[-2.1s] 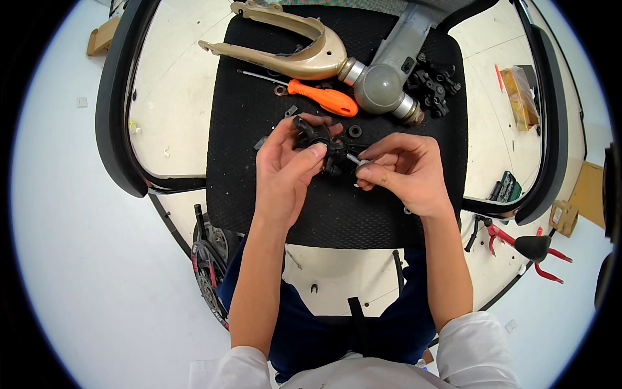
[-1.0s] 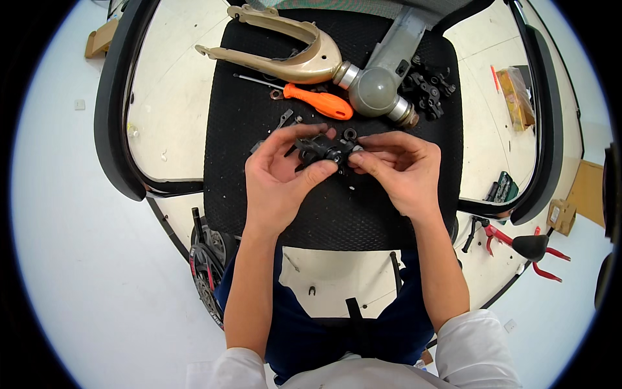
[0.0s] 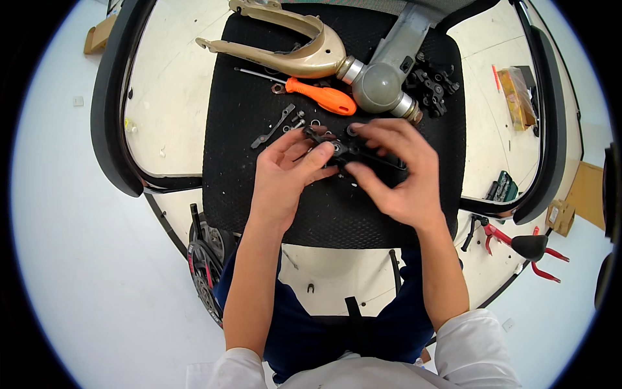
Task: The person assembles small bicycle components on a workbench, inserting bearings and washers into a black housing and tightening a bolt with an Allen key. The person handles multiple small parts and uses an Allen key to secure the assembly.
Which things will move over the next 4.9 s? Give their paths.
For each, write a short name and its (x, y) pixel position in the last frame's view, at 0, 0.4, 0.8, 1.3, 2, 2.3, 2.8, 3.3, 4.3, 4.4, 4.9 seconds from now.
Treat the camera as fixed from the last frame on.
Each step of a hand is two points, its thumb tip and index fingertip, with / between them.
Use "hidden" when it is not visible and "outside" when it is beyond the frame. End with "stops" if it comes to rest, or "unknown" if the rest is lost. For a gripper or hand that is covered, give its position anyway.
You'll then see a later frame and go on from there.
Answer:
black brake caliper housing: (332, 148) (337, 144) (339, 143) (278, 136) (263, 123) (256, 122) (259, 128) (301, 137) (300, 150) (308, 150) (306, 156)
short silver bolt: hidden hidden hidden hidden (291, 157) (291, 157) (299, 146) (311, 131) hidden hidden (338, 168)
left hand: (326, 146)/(324, 130) (329, 150)/(328, 129) (330, 149)/(330, 122) (266, 125)/(271, 114) (249, 117)/(251, 105) (239, 114)/(244, 106) (233, 114)/(251, 106) (289, 117)/(298, 108) (287, 128)/(295, 128) (296, 131)/(303, 132) (300, 129)/(315, 133)
right hand: (357, 163)/(361, 133) (350, 158)/(355, 143) (352, 158)/(357, 140) (387, 134)/(390, 117) (328, 143)/(319, 126) (329, 140)/(327, 131) (300, 161)/(297, 147) (325, 140)/(322, 125) (330, 168)/(333, 140) (327, 166)/(330, 137) (348, 152)/(348, 143)

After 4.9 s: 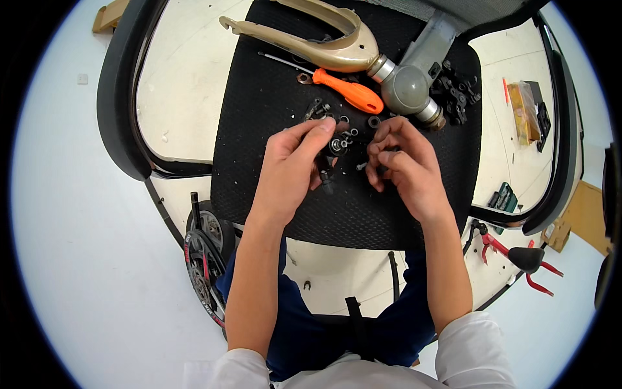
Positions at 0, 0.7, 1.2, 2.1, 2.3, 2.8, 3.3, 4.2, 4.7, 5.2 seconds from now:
black brake caliper housing: (330, 151) (340, 159) (365, 141) (343, 124) (350, 128) (353, 132) (345, 131) (347, 139) (356, 139) (354, 140)
left hand: (328, 123)/(340, 128) (353, 136)/(342, 140) (358, 159)/(353, 118) (327, 125)/(340, 116) (333, 128)/(346, 120) (340, 134)/(347, 119) (333, 130)/(338, 116) (339, 133)/(353, 128) (345, 136)/(363, 133) (346, 140)/(349, 124)
right hand: (375, 151)/(374, 141) (363, 160)/(365, 154) (383, 142)/(378, 141) (385, 159)/(381, 122) (384, 158)/(380, 124) (389, 154)/(382, 126) (379, 162)/(369, 126) (387, 142)/(381, 126) (378, 152)/(382, 144) (372, 154)/(376, 145)

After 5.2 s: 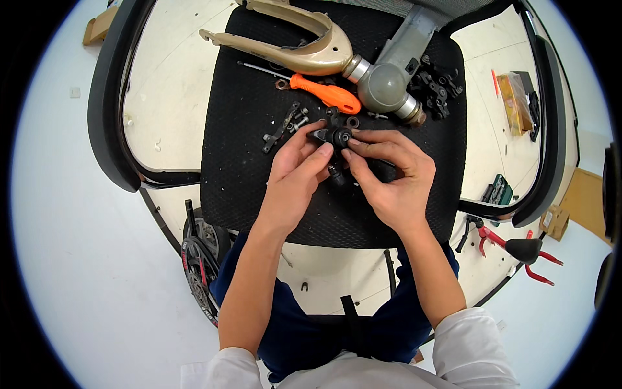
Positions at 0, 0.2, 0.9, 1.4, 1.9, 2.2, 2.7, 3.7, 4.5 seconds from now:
black brake caliper housing: (333, 142) (330, 146) (248, 124) (248, 124) (240, 124) (255, 125) (307, 140) (336, 141) (332, 149)
long silver bolt: (377, 116) (377, 116) (377, 116) (377, 116) (377, 116) (376, 117) (382, 126) (363, 145) (361, 154)
left hand: (325, 142)/(329, 125) (331, 137)/(337, 127) (226, 107)/(252, 102) (225, 105)/(253, 102) (218, 107)/(245, 102) (235, 107)/(262, 105) (295, 119)/(315, 117) (344, 133)/(342, 125) (350, 150)/(338, 132)
right hand: (351, 154)/(354, 145) (347, 160)/(350, 152) (364, 152)/(365, 140) (373, 145)/(376, 141) (391, 127)/(392, 120) (380, 127)/(388, 125) (377, 138)/(377, 132) (362, 152)/(369, 150) (368, 153)/(367, 164)

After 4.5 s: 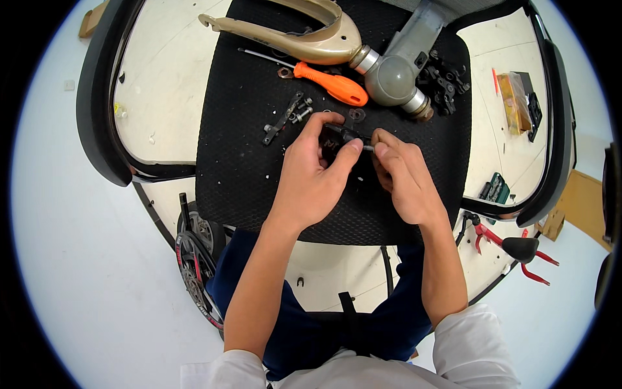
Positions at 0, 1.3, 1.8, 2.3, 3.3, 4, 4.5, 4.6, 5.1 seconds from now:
black brake caliper housing: (336, 142) (340, 137) (340, 139) (336, 140) (332, 140) (330, 140) (297, 125) (286, 122) (322, 137)
long silver bolt: (367, 148) (363, 140) (365, 143) (376, 136) (364, 144) (361, 141) (371, 153) (376, 156) (365, 139)
small silver washer: hidden hidden hidden (363, 133) (374, 110) stops
left hand: (355, 144)/(343, 124) (349, 129)/(346, 120) (353, 133)/(348, 122) (339, 128)/(343, 123) (341, 129)/(341, 125) (338, 127)/(338, 124) (282, 109)/(300, 105) (264, 105)/(290, 102) (329, 125)/(331, 122)
right hand: (374, 147)/(372, 159) (370, 143)/(384, 154) (369, 142)/(381, 154) (381, 142)/(386, 145) (372, 155)/(380, 152) (375, 152)/(377, 147) (380, 158)/(383, 148) (378, 162)/(379, 148) (368, 151)/(367, 138)

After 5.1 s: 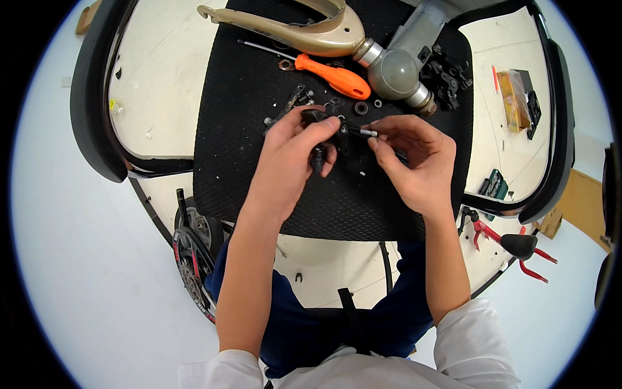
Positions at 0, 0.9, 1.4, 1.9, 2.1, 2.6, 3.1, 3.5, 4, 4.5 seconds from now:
black brake caliper housing: (324, 130) (280, 113) (312, 124) (320, 127) (320, 128) (324, 122) (320, 124) (320, 124) (320, 127) (329, 127)
short steel bolt: (317, 132) (318, 130) (355, 119) (342, 125) (343, 127) (343, 122) (347, 126) (348, 127) (346, 127) hidden
left hand: (332, 118)/(333, 115) (270, 95)/(277, 92) (316, 110)/(318, 105) (330, 116)/(330, 111) (332, 119)/(329, 112) (325, 113)/(327, 105) (337, 118)/(332, 110) (337, 122)/(324, 113) (336, 118)/(333, 116) (325, 130)/(336, 114)
right hand: (370, 145)/(370, 132) (337, 145)/(331, 132) (353, 129)/(354, 112) (356, 133)/(354, 118) (355, 138)/(356, 124) (347, 131)/(352, 117) (350, 134)/(358, 119) (352, 139)/(354, 125) (352, 136)/(354, 126) (350, 132)/(358, 127)

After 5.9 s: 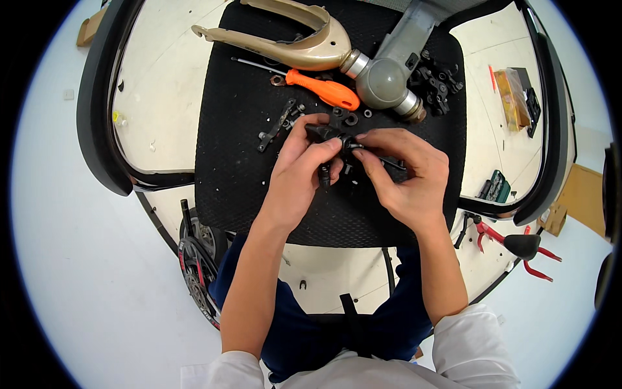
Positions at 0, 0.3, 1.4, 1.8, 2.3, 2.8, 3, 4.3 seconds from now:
black brake caliper housing: (332, 143) (336, 146) (335, 140) (335, 135) (321, 140) (320, 137) (320, 136) (315, 139)
left hand: (331, 137)/(334, 120) (325, 134)/(337, 123) (348, 141)/(340, 116) (344, 142)/(336, 116) (327, 142)/(322, 118) (327, 137)/(317, 119) (326, 135)/(318, 119) (324, 136)/(320, 124)
right hand: (363, 153)/(365, 140) (368, 154)/(368, 140) (368, 152)/(369, 139) (369, 148)/(371, 139) (341, 145)/(350, 136) (344, 144)/(355, 148) (344, 141)/(356, 139) (340, 150)/(351, 154)

